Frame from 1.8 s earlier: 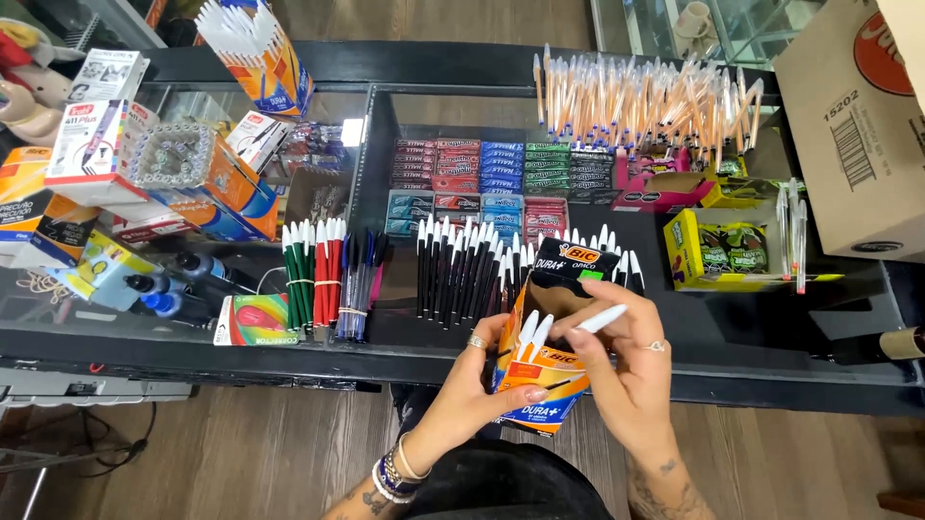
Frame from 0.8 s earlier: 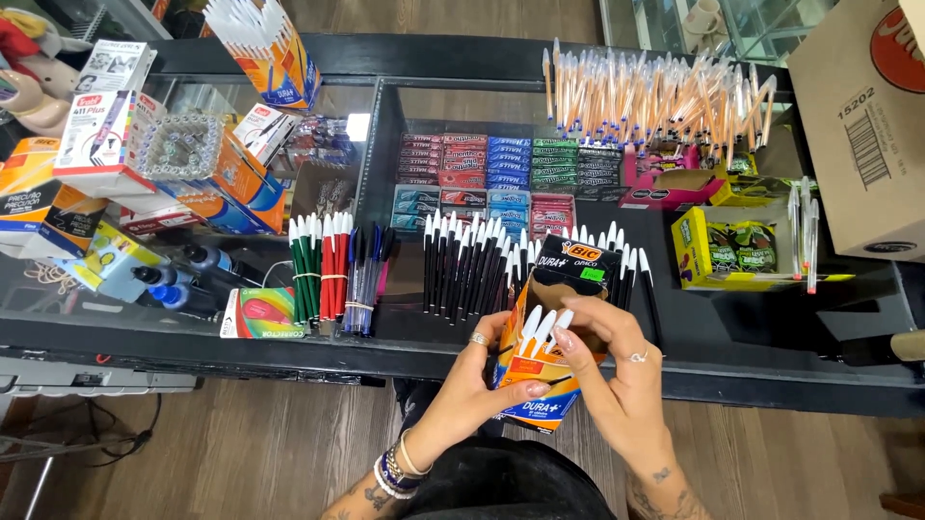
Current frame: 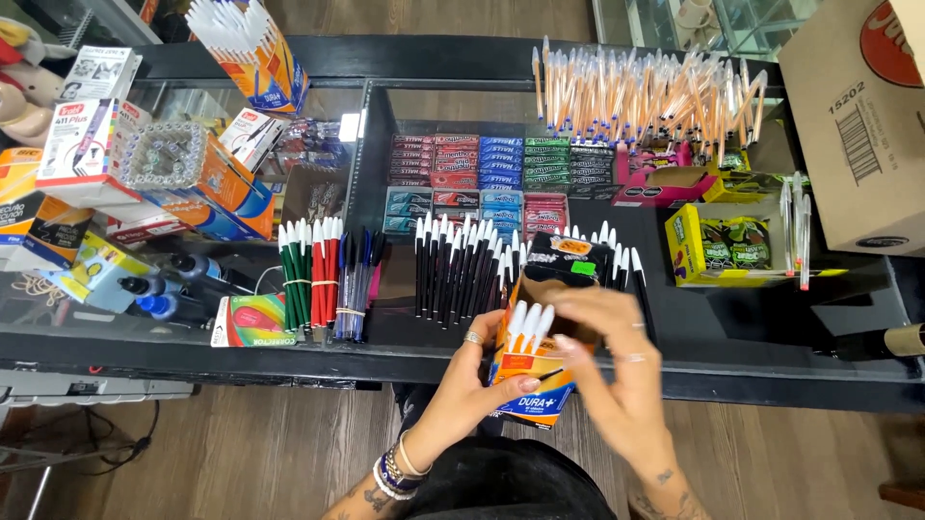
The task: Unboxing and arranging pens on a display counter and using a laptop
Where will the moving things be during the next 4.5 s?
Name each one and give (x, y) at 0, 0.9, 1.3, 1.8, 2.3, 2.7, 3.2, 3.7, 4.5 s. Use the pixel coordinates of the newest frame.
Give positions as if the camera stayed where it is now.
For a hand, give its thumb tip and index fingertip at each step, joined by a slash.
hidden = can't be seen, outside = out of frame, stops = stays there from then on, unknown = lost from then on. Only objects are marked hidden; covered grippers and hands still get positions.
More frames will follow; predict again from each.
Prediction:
orange BIC Dura+ pen box with black flap: (542, 335) (538, 334) (554, 345) (553, 358) (538, 345) (536, 343) (519, 330) (521, 322) (528, 323)
black pen with white cap: (542, 326) (522, 359) (550, 375) (558, 377) (531, 364) (527, 360) (501, 324) (506, 315) (525, 308)
black pen with white cap: hidden hidden hidden hidden hidden hidden (641, 287) (694, 257) (573, 298)
left hand: (536, 383)/(517, 314) (531, 406)/(505, 323) (545, 415)/(515, 326) (543, 418)/(519, 335) (527, 410)/(506, 332) (525, 407)/(503, 329) (510, 382)/(494, 317) (511, 372)/(492, 309) (522, 369)/(503, 306)
right hand: (565, 339)/(554, 306) (658, 268)/(664, 266) (561, 309)/(612, 313) (550, 307)/(561, 313) (644, 270)/(630, 239) (657, 294)/(670, 275) (634, 285)/(658, 277) (690, 275)/(699, 254) (558, 320)/(625, 234)

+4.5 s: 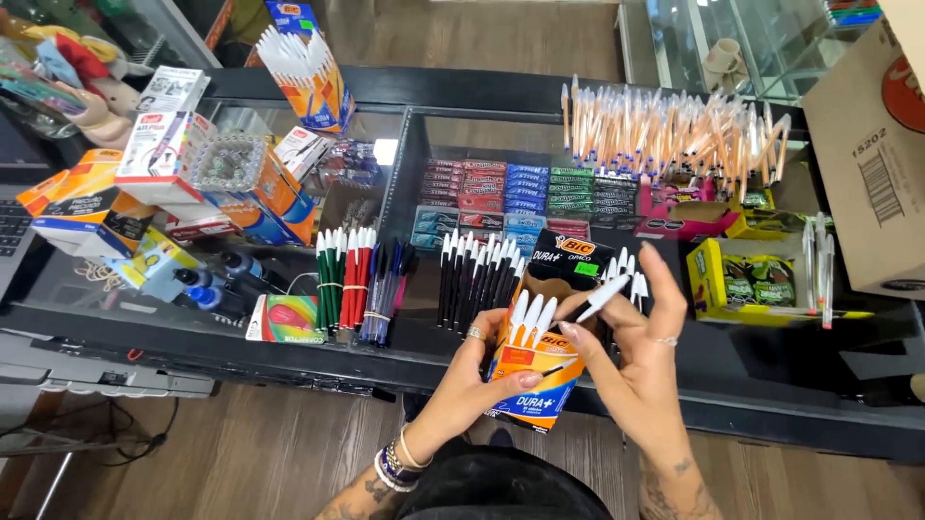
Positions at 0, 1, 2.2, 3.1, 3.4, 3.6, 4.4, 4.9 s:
orange BIC Dura+ pen box with black flap: (545, 335) (523, 332) (528, 340) (531, 343) (533, 343) (530, 345) (515, 330) (509, 324)
black pen with white cap: (543, 321) (515, 323) (529, 334) (529, 344) (537, 345) (534, 338) (513, 321) (511, 320)
black pen with white cap: (590, 309) (529, 325) (540, 338) (541, 347) (550, 349) (547, 343) (526, 324) (523, 325)
black pen with white cap: hidden hidden (667, 324) (564, 354) (583, 347) (579, 342) (543, 321) (533, 330)
left hand: (537, 377)/(522, 318) (511, 382)/(494, 320) (516, 389)/(498, 327) (513, 397)/(497, 331) (516, 400)/(496, 332) (514, 396)/(499, 330) (501, 380)/(486, 319) (497, 374)/(476, 315)
right hand: (574, 330)/(641, 252) (582, 343)/(587, 294) (672, 319)/(644, 322) (556, 365)/(575, 315) (585, 351)/(607, 304) (596, 345)/(611, 294) (549, 323)/(548, 295) (519, 347)/(532, 302)

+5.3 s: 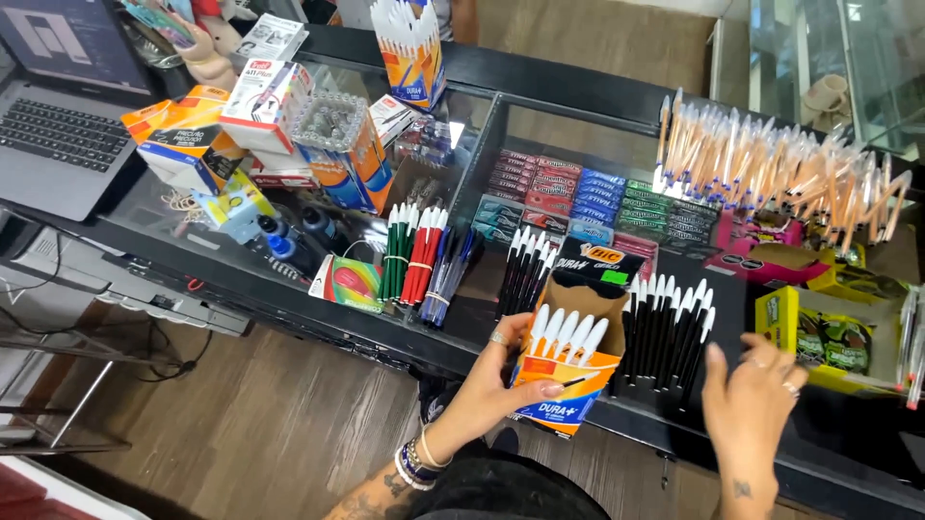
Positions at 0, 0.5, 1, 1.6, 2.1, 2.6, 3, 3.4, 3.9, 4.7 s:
orange BIC Dura+ pen box with black flap: (577, 338) (568, 336) (551, 291) (569, 257) (560, 260) (561, 257) (559, 258) (567, 262) (560, 286) (128, 415)
black pen with white cap: (568, 332) (555, 330) (529, 297) (551, 253) (540, 251) (536, 247) (536, 251) (544, 253) (543, 273) (112, 436)
black pen with white cap: (581, 335) (569, 333) (543, 295) (565, 254) (554, 251) (550, 246) (549, 250) (556, 251) (557, 271) (124, 425)
black pen with white cap: (593, 341) (582, 337) (557, 295) (578, 255) (566, 252) (562, 246) (561, 249) (570, 251) (571, 271) (136, 417)
black pen with white cap: (698, 355) (712, 334) (727, 320) (746, 324) (780, 310) (804, 328) (794, 333) (756, 325) (734, 329) hidden
left hand: (557, 388)/(543, 322) (550, 383)/(537, 322) (555, 342)/(533, 295) (576, 301)/(552, 255) (571, 299)/(543, 256) (571, 295)/(547, 266) (570, 297)/(545, 270) (577, 301)/(550, 259) (566, 330)/(537, 274) (133, 460)/(112, 417)
right hand: (713, 350)/(749, 342) (711, 359)/(721, 369) (715, 360)/(725, 372) (729, 363)/(743, 377) (754, 347)/(785, 331) (796, 341)/(786, 342) (782, 344)/(791, 340) (753, 334)/(753, 320) (719, 331)/(742, 311) (184, 369)/(178, 325)

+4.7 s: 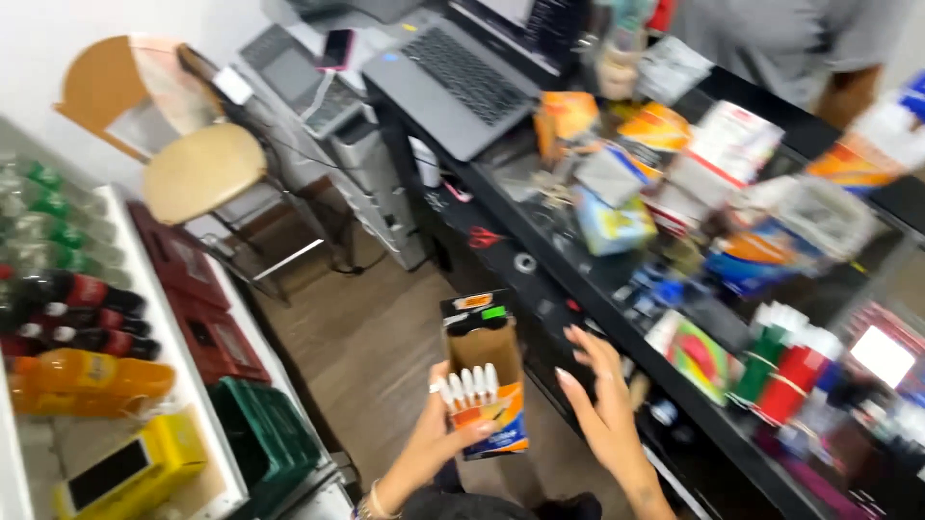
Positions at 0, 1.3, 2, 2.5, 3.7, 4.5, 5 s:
orange BIC Dura+ pen box with black flap: (484, 376) (350, 119) (351, 102) stops
black pen with white cap: (467, 386) (339, 120) (344, 102) stops
black pen with white cap: (478, 383) (346, 120) (351, 103) stops
black pen with white cap: (490, 381) (354, 119) (358, 103) stops
left hand: (490, 425)/(459, 363) (343, 135)/(346, 125) (338, 116)/(349, 103) (336, 123)/(349, 112) stops
right hand: (566, 374)/(573, 331) (392, 105)/(411, 74) (392, 105)/(405, 60) (393, 108)/(408, 58) (389, 97)/(394, 67) (389, 99)/(398, 67) (560, 85)/(588, 77)

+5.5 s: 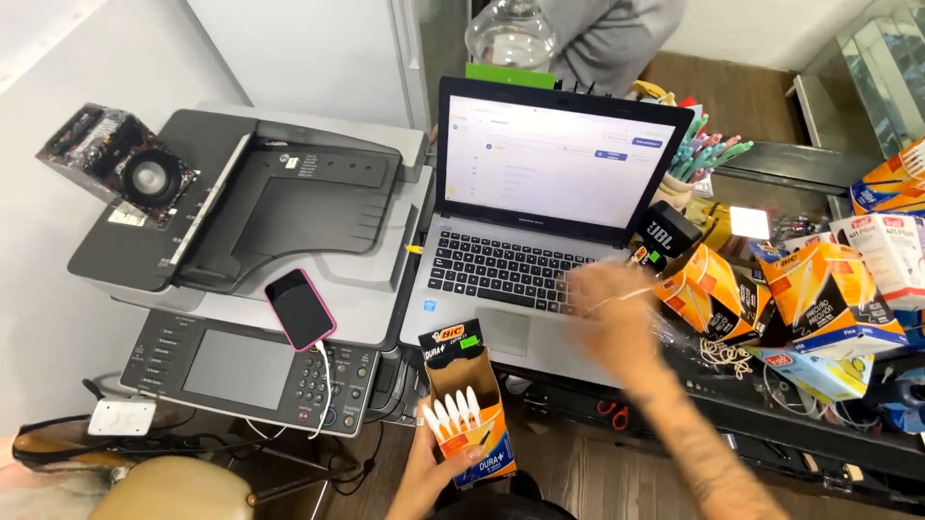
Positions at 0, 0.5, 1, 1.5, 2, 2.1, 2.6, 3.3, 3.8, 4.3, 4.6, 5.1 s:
orange BIC Dura+ pen box with black flap: (468, 403) (480, 417) (489, 417) (485, 416) (461, 413) (456, 413) (447, 414) (447, 418) (455, 419) (468, 418) (511, 433) (512, 451)
black pen with white cap: (452, 410) (476, 461) (485, 459) (481, 457) (457, 455) (453, 454) (444, 456) (442, 460) (450, 459) (464, 442) (507, 458) (506, 467)
black pen with white cap: (462, 407) (486, 456) (495, 456) (491, 452) (467, 450) (463, 449) (454, 450) (452, 454) (460, 454) (474, 439) (517, 458) (517, 470)
black pen with white cap: (473, 404) (496, 452) (505, 452) (501, 448) (475, 443) (473, 444) (462, 444) (462, 447) (470, 450) (484, 434) (527, 461) (529, 472)
left hand: (479, 449)/(439, 391) (482, 469)/(457, 415) (490, 470)/(467, 416) (488, 468)/(464, 414) (470, 466)/(443, 416) (467, 466)/(438, 417) (458, 468)/(430, 422) (458, 472)/(430, 423) (464, 474)/(436, 424) (471, 470)/(447, 414) (509, 486)/(493, 424) (507, 503)/(500, 432)
right hand: (584, 316)/(569, 275) (507, 362)/(498, 321) (499, 350)/(482, 313) (499, 351)/(493, 313) (489, 320)/(506, 275) (484, 313)/(504, 272) (457, 313)/(474, 264) (442, 311)/(457, 264) (462, 306)/(484, 254) (553, 418)/(547, 385) (514, 470)/(508, 430) (522, 482)/(520, 454)

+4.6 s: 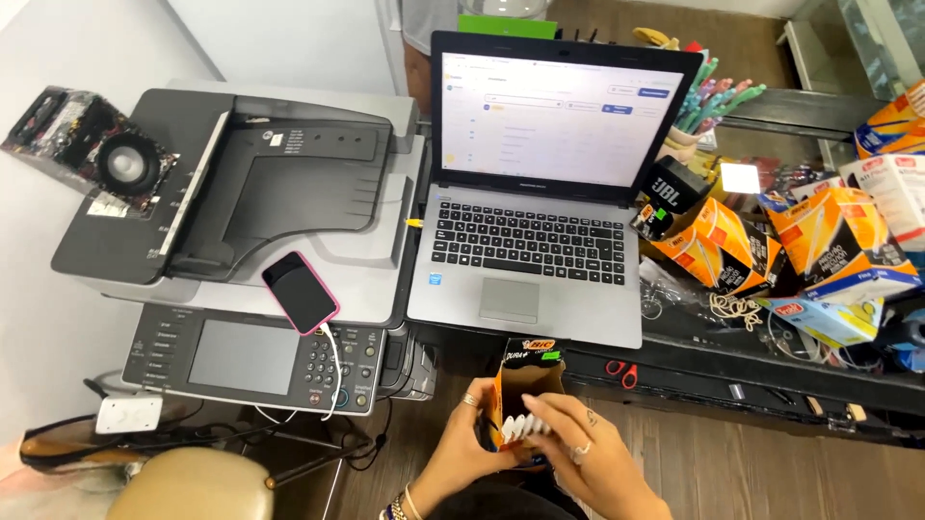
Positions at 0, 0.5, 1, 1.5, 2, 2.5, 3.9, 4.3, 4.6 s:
orange BIC Dura+ pen box with black flap: (529, 400) (531, 418) (557, 429) (700, 492) outside (778, 498) outside outside outside
black pen with white cap: (526, 425) (526, 434) (547, 435) (685, 502) outside outside outside outside outside
black pen with white cap: (536, 425) (538, 436) (558, 437) (699, 507) outside outside outside outside outside
black pen with white cap: (546, 426) (550, 437) (569, 439) (711, 512) outside outside outside outside outside
left hand: (530, 452)/(509, 393) (530, 469)/(517, 401) (560, 479)/(544, 409) outside/(674, 467) outside outside/(742, 472) outside/(917, 486) outside outside
right hand: (536, 436)/(528, 397) (543, 447)/(540, 420) (569, 452)/(557, 417) outside outside outside/(794, 510) outside outside outside

